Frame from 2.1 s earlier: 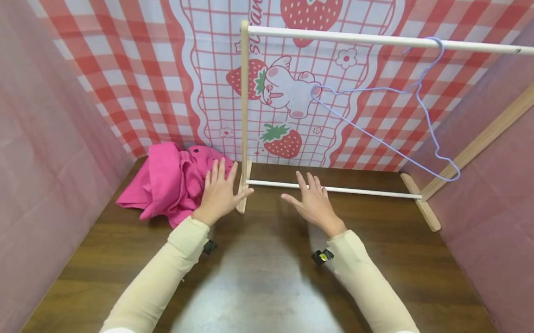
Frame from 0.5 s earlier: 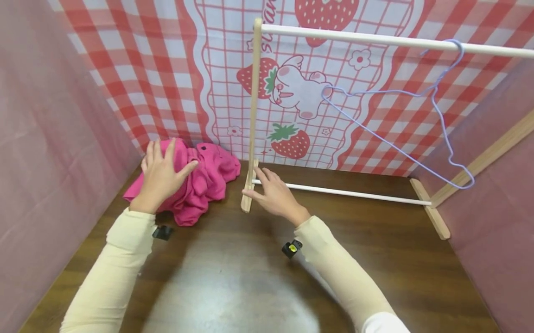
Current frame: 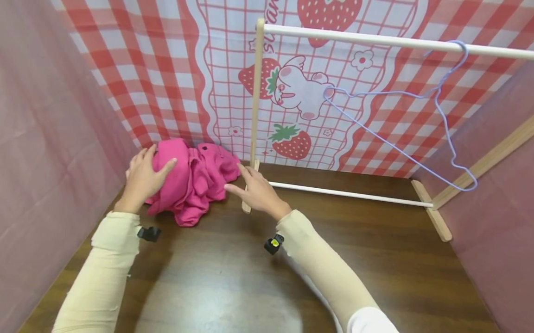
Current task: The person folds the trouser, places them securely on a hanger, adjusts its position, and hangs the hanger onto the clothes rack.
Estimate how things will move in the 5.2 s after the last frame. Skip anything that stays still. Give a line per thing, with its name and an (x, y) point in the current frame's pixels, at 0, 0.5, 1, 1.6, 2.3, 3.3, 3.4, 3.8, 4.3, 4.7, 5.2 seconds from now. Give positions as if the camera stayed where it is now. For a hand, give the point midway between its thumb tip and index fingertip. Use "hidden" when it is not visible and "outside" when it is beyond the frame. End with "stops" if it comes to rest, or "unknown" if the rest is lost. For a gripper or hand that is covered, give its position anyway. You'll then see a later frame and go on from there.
pink trousers: (189, 180) (189, 180) (190, 179) (192, 181) (194, 181) (194, 180) (194, 181) (193, 182) (193, 183) (195, 187) (211, 195)
left hand: (171, 151) (167, 161) (174, 167) (182, 171) (186, 181) (190, 179) (190, 179) (189, 178) (187, 179) (188, 181) (206, 188)
right hand: (236, 173) (229, 174) (221, 174) (217, 177) (217, 181) (216, 181) (216, 180) (214, 178) (215, 180) (217, 183) (234, 191)

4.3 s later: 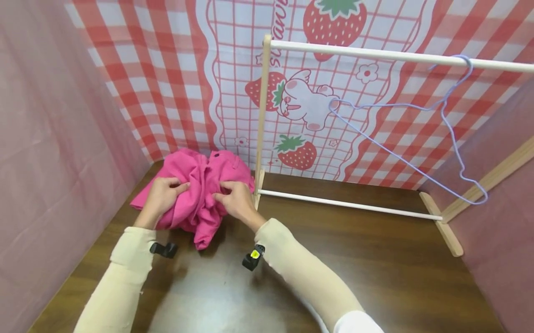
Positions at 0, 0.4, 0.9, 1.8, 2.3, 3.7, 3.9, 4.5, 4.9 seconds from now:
pink trousers: (199, 191) (201, 195) (216, 203) (259, 215) (276, 219) (278, 229) (280, 229) (272, 228) (272, 228)
left hand: (193, 188) (195, 190) (212, 196) (255, 206) (277, 210) (278, 225) (278, 223) (261, 211) (237, 202)
right hand: (221, 188) (222, 191) (240, 200) (281, 211) (303, 216) (308, 231) (311, 228) (317, 209) (310, 197)

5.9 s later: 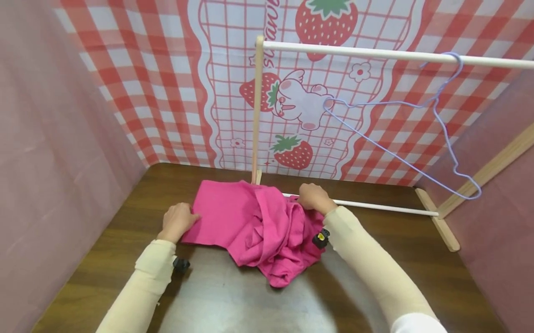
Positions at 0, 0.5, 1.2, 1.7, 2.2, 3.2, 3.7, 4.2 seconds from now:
pink trousers: (263, 228) (267, 229) (276, 225) (283, 229) (283, 230) (283, 230) (296, 235) (306, 241)
left hand: (203, 215) (202, 222) (198, 216) (196, 215) (196, 217) (197, 211) (190, 213) (190, 217)
right hand: (304, 201) (317, 204) (363, 202) (390, 208) (383, 208) (354, 210) (417, 228) (442, 257)

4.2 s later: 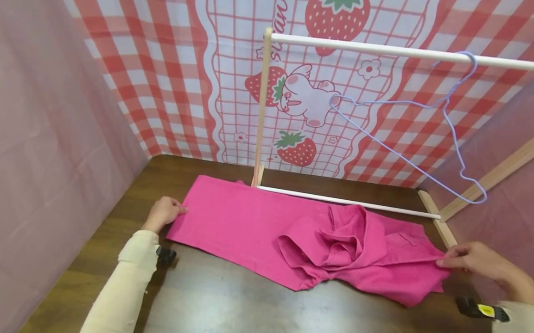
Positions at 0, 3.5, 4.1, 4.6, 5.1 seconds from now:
pink trousers: (307, 239) (307, 268) (307, 253) (303, 259) (304, 269)
left hand: (190, 211) (190, 210) (202, 195) (175, 219) (186, 215)
right hand: (444, 261) (419, 273) (417, 244) (420, 283) unknown

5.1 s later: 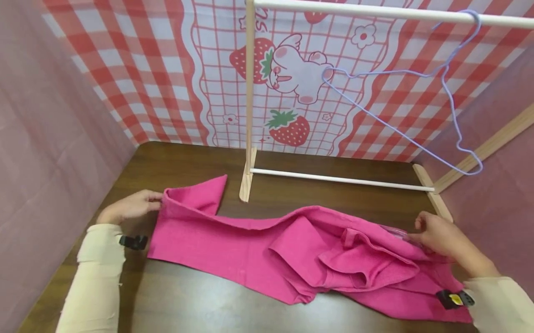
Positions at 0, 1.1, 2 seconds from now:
pink trousers: (300, 252) (301, 216) (300, 212)
left hand: (177, 205) (167, 173) (165, 176)

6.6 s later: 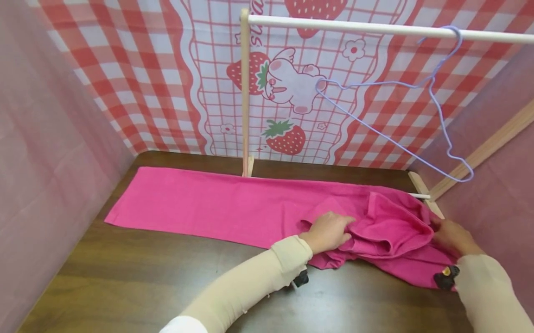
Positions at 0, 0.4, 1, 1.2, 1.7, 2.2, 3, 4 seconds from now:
pink trousers: (288, 211) (290, 210) (293, 218) (292, 216) (292, 216) (292, 217) stops
left hand: (356, 226) (360, 230) (282, 184) (241, 180) (155, 185) (154, 205) (162, 189) (164, 199)

